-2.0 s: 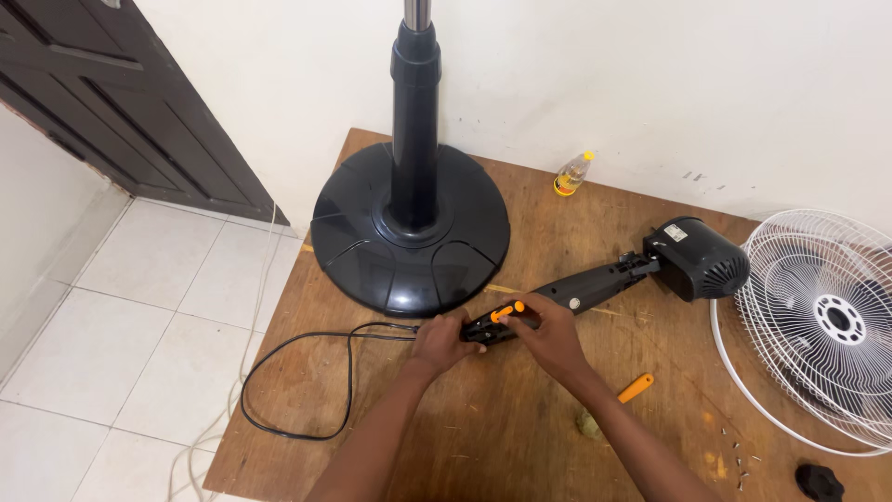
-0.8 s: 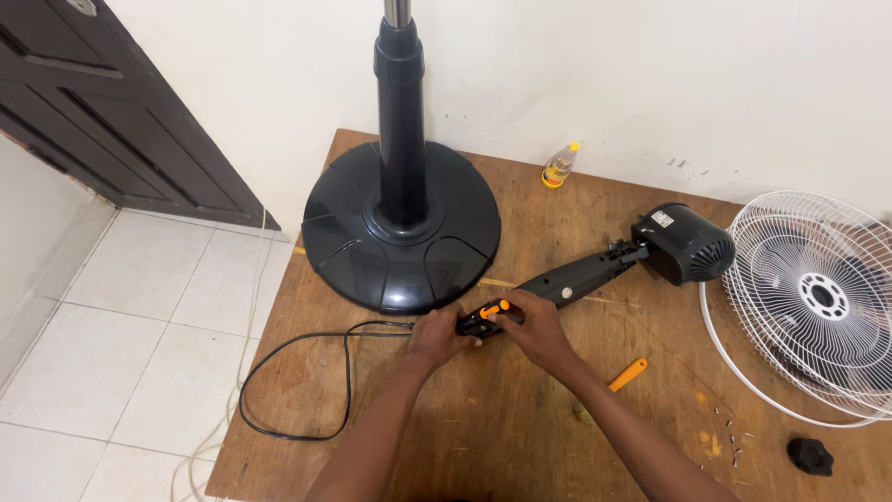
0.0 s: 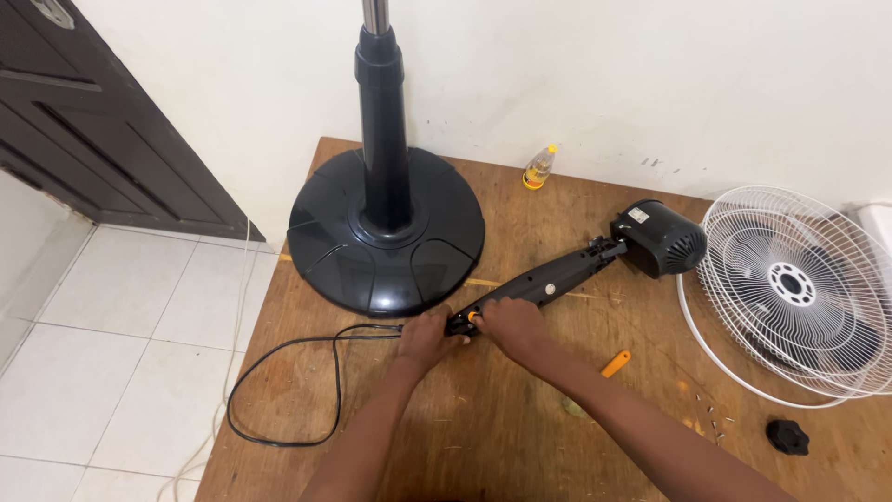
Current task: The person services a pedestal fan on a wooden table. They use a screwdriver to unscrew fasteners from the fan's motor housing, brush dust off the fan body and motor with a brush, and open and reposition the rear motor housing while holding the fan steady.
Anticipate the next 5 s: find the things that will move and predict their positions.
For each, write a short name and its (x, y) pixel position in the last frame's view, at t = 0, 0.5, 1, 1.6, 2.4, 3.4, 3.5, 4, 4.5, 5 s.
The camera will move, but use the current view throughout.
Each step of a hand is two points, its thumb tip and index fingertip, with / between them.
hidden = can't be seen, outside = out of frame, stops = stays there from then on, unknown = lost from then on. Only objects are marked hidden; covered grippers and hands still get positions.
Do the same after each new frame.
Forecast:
right hand: (478, 324)/(501, 323) (473, 322)/(483, 311) (491, 322)/(484, 309) (473, 315)/(484, 307) (472, 325)/(476, 305) (469, 321)/(483, 312) (468, 321)/(482, 311) (467, 314)/(481, 302) (469, 329)/(482, 325) (465, 316)/(478, 304)

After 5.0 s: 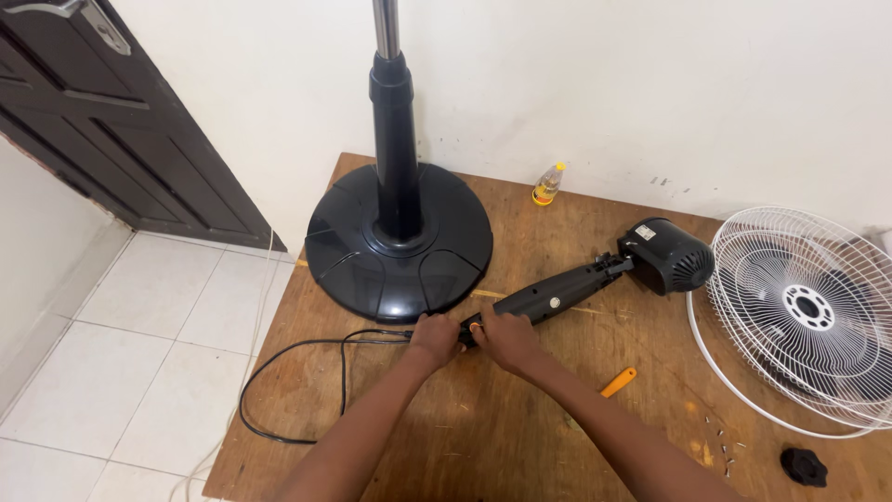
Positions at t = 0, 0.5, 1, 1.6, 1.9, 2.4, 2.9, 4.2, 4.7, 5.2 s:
orange-handled screwdriver: (475, 326) (468, 331) (471, 330) (467, 329) (471, 327) (475, 327) (468, 333) (473, 334) (472, 335) (512, 312)
right hand: (473, 328)/(487, 317) (475, 341)/(475, 325) (483, 339)/(477, 318) (486, 341)/(479, 324) (474, 331)/(484, 319) (473, 328)/(482, 323) (481, 344)/(472, 319) (476, 342)/(475, 324) (473, 340)/(475, 332) (505, 313)/(513, 311)

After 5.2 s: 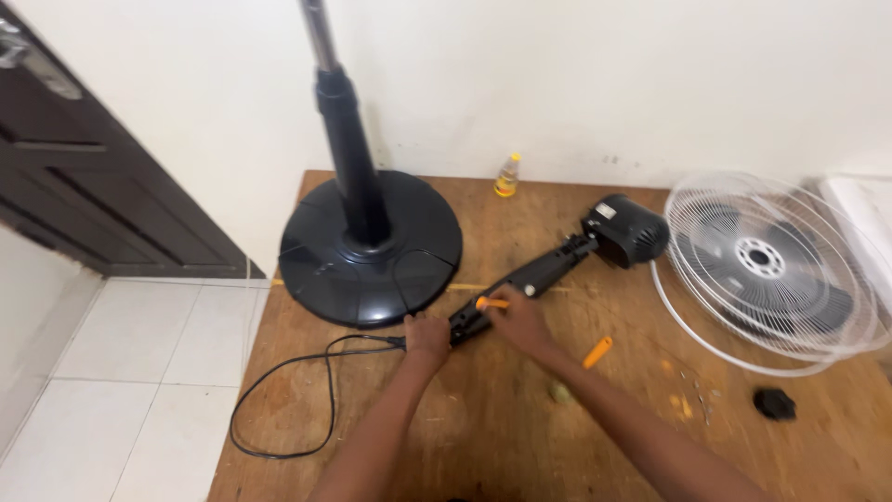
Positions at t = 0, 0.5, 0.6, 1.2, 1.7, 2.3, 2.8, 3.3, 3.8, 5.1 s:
orange-handled screwdriver: (491, 303) (660, 357) (676, 374) (677, 418) (646, 410) (642, 389) (604, 312) (496, 315) (497, 326) (490, 349)
black fan motor and neck housing: (544, 272) (537, 275) (536, 274) (535, 274) (538, 273) (541, 273) (542, 275) (545, 274) (563, 280) (549, 279)
left hand: (445, 346)/(439, 334) (435, 350)/(430, 333) (433, 349)/(430, 331) (432, 352)/(426, 332) (435, 352)/(424, 338) (439, 353)/(427, 340) (441, 354)/(429, 342) (450, 350)/(437, 322) (449, 355)/(442, 330) (467, 375)/(447, 365)
right hand: (483, 304)/(492, 301) (647, 357)/(659, 352) (666, 374)/(678, 368) (660, 426)/(675, 440) (641, 431)/(660, 430) (628, 396)/(648, 412) (596, 324)/(599, 325) (483, 326)/(487, 336) (482, 338)/(487, 351) (475, 359)/(473, 368)

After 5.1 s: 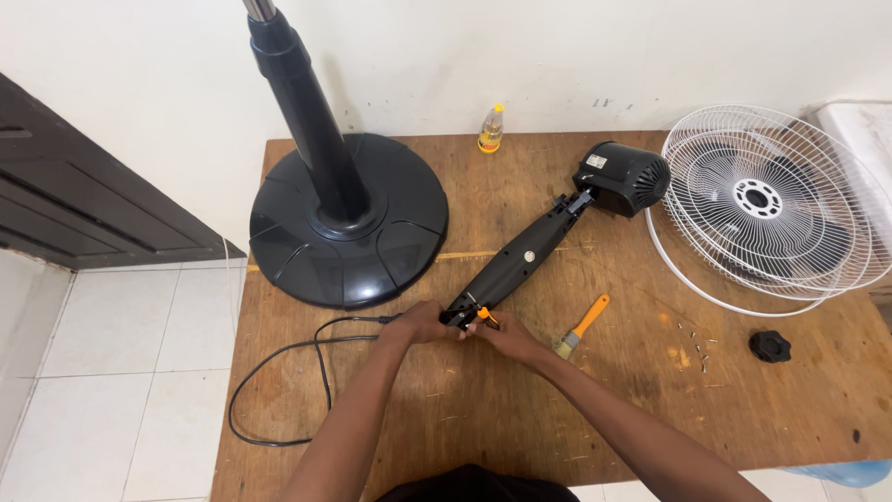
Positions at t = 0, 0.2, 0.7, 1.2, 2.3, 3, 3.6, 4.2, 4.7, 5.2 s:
orange-handled screwdriver: (485, 314) (480, 318) (483, 315) (479, 309) (490, 319) (475, 319) (478, 318) (482, 309) (468, 320) (477, 319)
left hand: (463, 342)/(442, 332) (464, 343)/(445, 332) (465, 341)/(444, 326) (465, 340)/(457, 322) (465, 339)/(447, 324) (467, 338)/(445, 324) (466, 339)/(444, 325) (467, 339)/(447, 325) (467, 339)/(444, 331) (466, 338)/(444, 321)
right hand: (470, 325)/(469, 333) (468, 326)/(467, 335) (470, 322)/(482, 327) (474, 320)/(486, 318) (495, 325)/(489, 316) (483, 321)/(477, 318) (483, 321)/(477, 317) (487, 312)/(484, 311) (492, 320)/(474, 322) (492, 321)/(483, 308)

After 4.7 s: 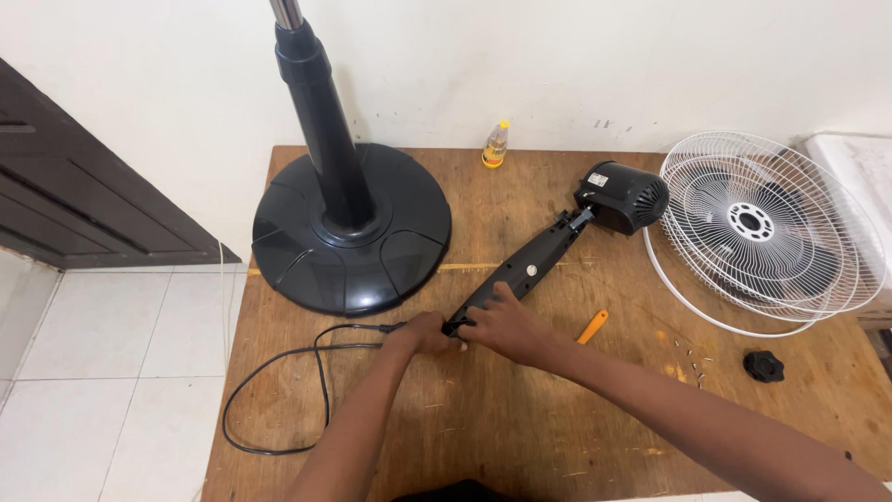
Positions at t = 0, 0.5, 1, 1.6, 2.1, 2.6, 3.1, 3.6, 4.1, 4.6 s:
right hand: (491, 332)/(472, 334) (490, 334)/(482, 320) (483, 339)/(478, 318) (480, 332)/(495, 323) (477, 339)/(489, 326) (475, 339)/(491, 329) (474, 339)/(484, 325) (483, 340)/(480, 329) (482, 338)/(487, 320) (483, 340)/(494, 324)

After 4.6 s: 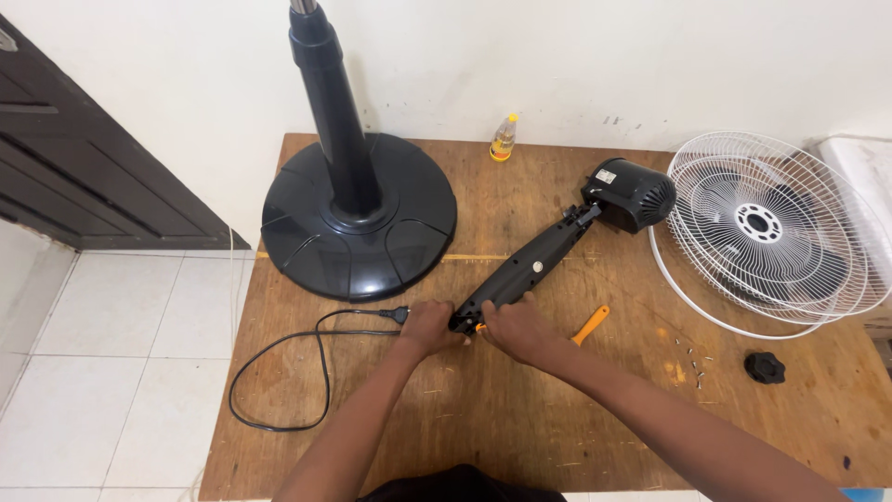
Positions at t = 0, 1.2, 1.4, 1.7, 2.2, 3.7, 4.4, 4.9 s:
orange-handled screwdriver: (479, 328) (486, 332) (478, 332) (480, 330) (480, 330) (484, 334) (486, 334) (497, 340)

